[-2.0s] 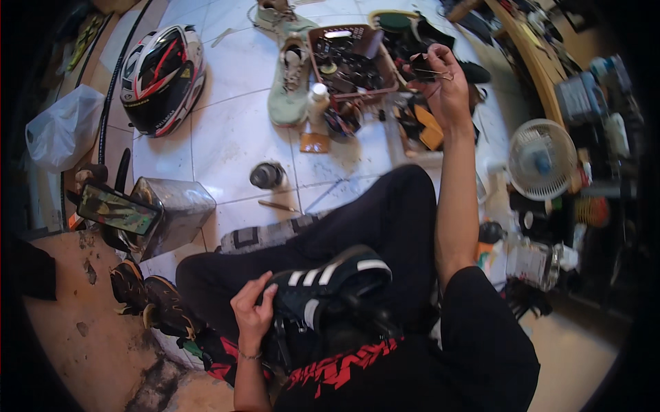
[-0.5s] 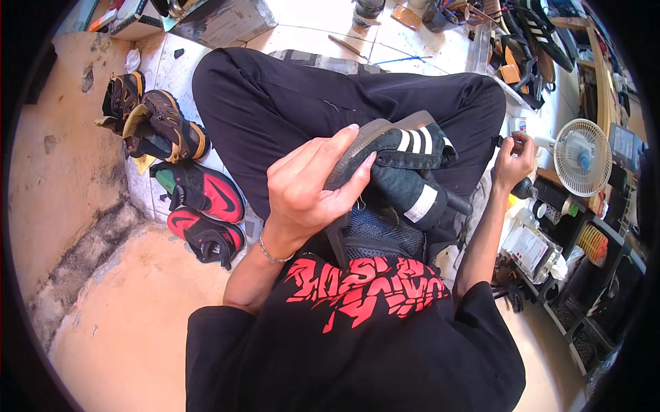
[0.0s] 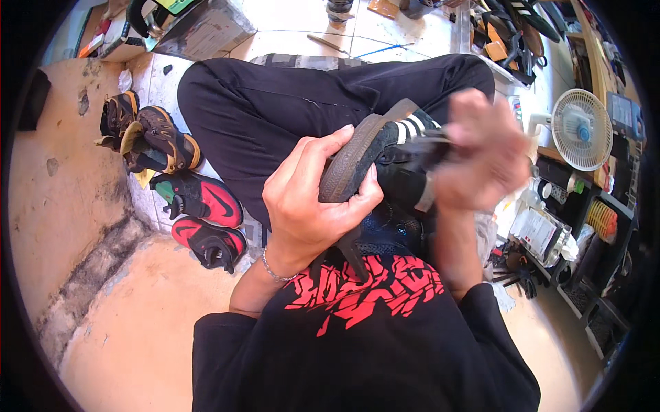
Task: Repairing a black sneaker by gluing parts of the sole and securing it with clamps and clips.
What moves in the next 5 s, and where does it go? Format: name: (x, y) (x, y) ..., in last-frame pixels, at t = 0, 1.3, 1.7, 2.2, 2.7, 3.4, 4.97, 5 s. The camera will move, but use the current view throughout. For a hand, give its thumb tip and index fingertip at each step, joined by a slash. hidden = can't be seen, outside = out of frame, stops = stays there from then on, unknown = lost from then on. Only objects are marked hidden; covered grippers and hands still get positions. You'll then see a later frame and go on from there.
black sneaker with white stripes and clamps: (379, 157) (374, 136) (378, 121) (377, 123) (379, 120) (346, 126) (351, 129) (350, 128)
large black binder clip: (428, 147) (397, 87) (390, 70) (387, 67) (411, 50) (382, 75) (362, 88) (366, 88)
left hand: (365, 166)/(350, 131) (394, 142)/(358, 113) (391, 127)/(353, 88) (384, 137)/(345, 99) (369, 150)/(318, 112) (335, 133)/(314, 106) (350, 134)/(342, 104) (350, 131)/(340, 102)
right hand: (532, 146)/(476, 136) outside/(407, 51) outside/(390, 38) outside/(383, 38) outside/(443, 6) (455, 47)/(411, 57) (462, 21)/(403, 69) (467, 22)/(407, 68)

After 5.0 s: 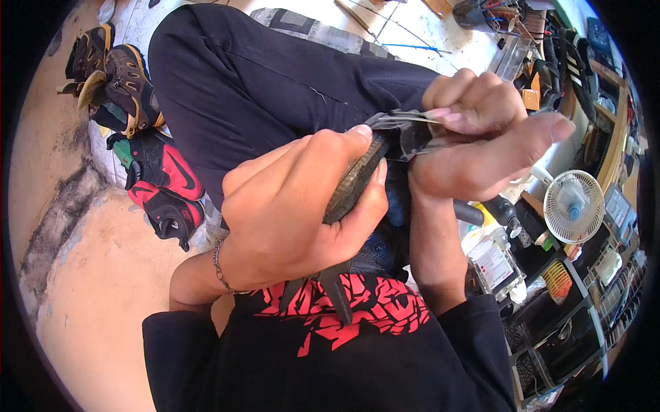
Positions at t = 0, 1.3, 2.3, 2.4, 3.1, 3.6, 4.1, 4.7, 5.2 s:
black sneaker with white stripes and clamps: (366, 177) (373, 165) (375, 192) (377, 191) (363, 192) (353, 171) (401, 194) (406, 174) (416, 186)
large black binder clip: (407, 134) (376, 115) (421, 138) (422, 138) (403, 133) (312, 148) (330, 207) (346, 156) (359, 198)
left hand: (361, 172)/(366, 140) (353, 170)/(358, 139) (376, 244)/(375, 169) (377, 244)/(379, 170) (364, 246)/(360, 164) (250, 255)/(219, 215) (216, 290)/(239, 241) (292, 194)/(252, 196) (245, 295)/(272, 237)
right hand: (575, 141)/(469, 129) (489, 2)/(417, 75) (576, 92)/(464, 98) (566, 82)/(471, 106) (524, 37)/(444, 92) (390, 177)/(362, 132) (414, 216)/(437, 166) (444, 216)/(451, 169) (440, 218)/(446, 193)

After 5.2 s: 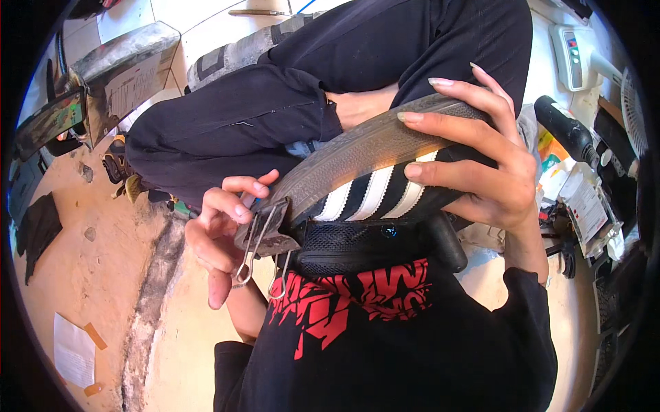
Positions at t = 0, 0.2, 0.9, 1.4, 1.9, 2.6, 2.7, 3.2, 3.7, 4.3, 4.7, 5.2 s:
black sneaker with white stripes and clamps: (376, 173) (375, 173) (368, 141) (339, 117) (316, 60) hidden hidden hidden hidden hidden hidden hidden
large black binder clip: (266, 232) (259, 226) (229, 155) (206, 128) hidden hidden hidden hidden hidden hidden hidden hidden
left hand: (209, 312)/(232, 269) (205, 300)/(228, 262) (179, 238)/(218, 215) (197, 181)/(199, 184) (62, 200)/(108, 189) (255, 72)/(251, 90) (269, 66)/(261, 82) (315, 36)/(303, 47) (312, 27)/(297, 45) unknown
right hand: (440, 198)/(422, 170) (443, 196)/(424, 173) (510, 175)/(487, 59) (433, 155)/(449, 96) (484, 100)/(475, 11) unknown

